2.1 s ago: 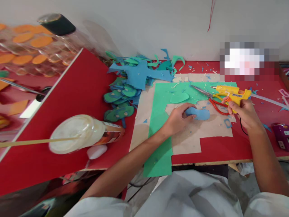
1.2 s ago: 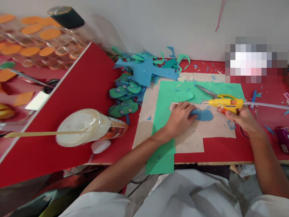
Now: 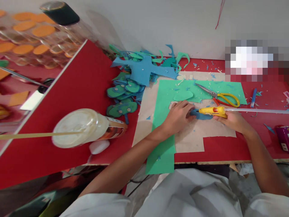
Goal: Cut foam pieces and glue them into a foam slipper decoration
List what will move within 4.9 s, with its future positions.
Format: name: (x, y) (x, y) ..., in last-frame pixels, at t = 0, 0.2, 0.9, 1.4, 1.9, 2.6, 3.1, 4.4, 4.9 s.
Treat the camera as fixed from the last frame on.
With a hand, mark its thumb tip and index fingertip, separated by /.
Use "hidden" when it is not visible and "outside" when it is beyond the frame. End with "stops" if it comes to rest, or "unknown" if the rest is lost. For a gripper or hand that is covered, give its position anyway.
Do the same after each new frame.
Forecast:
yellow hot glue gun: (214, 111) (214, 112) (217, 111) (222, 110) (226, 109) (229, 108) (224, 111) (218, 114) (222, 114)
left hand: (193, 116)/(194, 109) (193, 116)/(194, 110) (193, 116)/(194, 110) (193, 116)/(193, 110) (193, 116)/(194, 109) (190, 111)/(193, 110) stops
right hand: (211, 116)/(212, 115) (210, 117)/(212, 116) (213, 116)/(216, 116) (219, 115)/(218, 114) (224, 115)/(221, 112) (225, 114)/(222, 107) (220, 117)/(220, 114) (216, 120)/(214, 118) (220, 119)/(218, 118)

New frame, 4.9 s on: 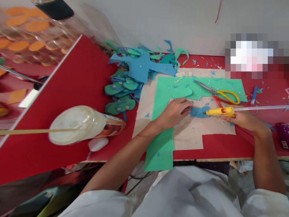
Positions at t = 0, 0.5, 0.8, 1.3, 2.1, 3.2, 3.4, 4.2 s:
yellow hot glue gun: (222, 112) (227, 110) (233, 108) (222, 110) (226, 108) (216, 111) (217, 112) hidden
right hand: (220, 117)/(217, 115) (223, 116)/(224, 118) (227, 114)/(230, 115) (217, 116)/(221, 114) (220, 113)/(225, 113) (213, 117)/(216, 116) (214, 117)/(215, 116) unknown

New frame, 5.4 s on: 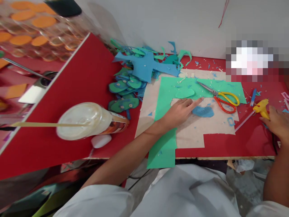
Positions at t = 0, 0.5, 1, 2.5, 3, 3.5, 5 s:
left hand: (191, 108)/(202, 99) (189, 107)/(196, 106) (189, 108)/(195, 110) (189, 108)/(195, 109) (190, 108)/(195, 110) (192, 110)/(196, 111) (192, 111)/(197, 113)
right hand: (261, 114)/(268, 109) (204, 106)/(196, 95) (201, 113)/(193, 101) (200, 113)/(192, 102) (198, 111)/(193, 107) (200, 110)/(197, 112) (202, 109)/(198, 111)

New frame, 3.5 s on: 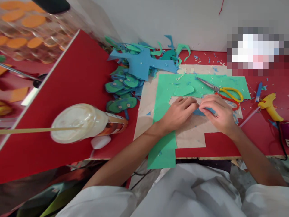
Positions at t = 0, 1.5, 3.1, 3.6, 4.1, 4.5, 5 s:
green foam slipper sole: (185, 90) (185, 90) (185, 90) (185, 90) (184, 90) (186, 93) (204, 97)
left hand: (192, 108)/(196, 109) (192, 109)/(198, 110) (189, 105)/(203, 95) (183, 96)/(183, 84) (179, 95)/(180, 89) (186, 94)/(188, 94) (195, 103)/(192, 106)
right hand: (201, 108)/(197, 110) (202, 106)/(198, 109) (242, 90)/(241, 97) (253, 108)/(254, 115) (269, 115)/(271, 114) (228, 93)/(224, 89) (215, 96)/(213, 97)

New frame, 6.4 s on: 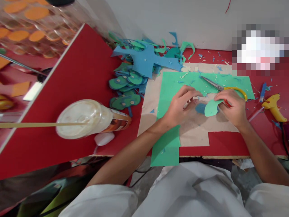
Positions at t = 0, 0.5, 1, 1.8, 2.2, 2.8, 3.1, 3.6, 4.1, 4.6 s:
green foam slipper sole: (213, 107) (211, 108) (210, 106) (208, 95) (214, 93) (215, 94) (214, 95) (210, 107) (215, 98) (215, 98)
left hand: (197, 100)/(203, 98) (204, 113)/(209, 111) (200, 108)/(205, 111) (191, 98)/(191, 102) (197, 108)/(198, 103) (196, 110)/(200, 104) (195, 110)/(199, 106) (194, 107)/(200, 102) (194, 106)/(200, 98) (193, 107)/(200, 99)
right hand: (219, 100)/(214, 102) (218, 102)/(211, 104) (216, 102)/(210, 104) (217, 98)/(214, 98) (220, 95)/(220, 93) (221, 94)/(222, 94) (222, 94)/(220, 94) (216, 100)/(218, 101) (220, 94)/(223, 95) (220, 94)/(223, 95)

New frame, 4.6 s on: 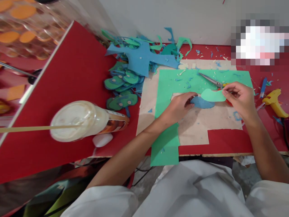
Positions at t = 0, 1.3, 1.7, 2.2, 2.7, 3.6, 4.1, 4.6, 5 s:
green foam slipper sole: (213, 95) (203, 103) (203, 103) (203, 102) (204, 103) (205, 103) (204, 103) (204, 103) (206, 96)
left hand: (191, 105)/(198, 96) (194, 108)/(200, 97) (195, 105)/(199, 99) (195, 103)/(198, 99) (196, 102)/(198, 98) (202, 104)/(202, 103) (197, 103)/(201, 101) (197, 104)/(201, 101) (192, 96)/(194, 96)
right hand: (219, 91)/(222, 92) (210, 99)/(211, 100) (210, 99)/(210, 100) (209, 97)/(210, 93) (206, 99)/(210, 104) (201, 104)/(204, 106) (203, 102)/(208, 107) (204, 102)/(211, 107) (210, 96)/(212, 90)

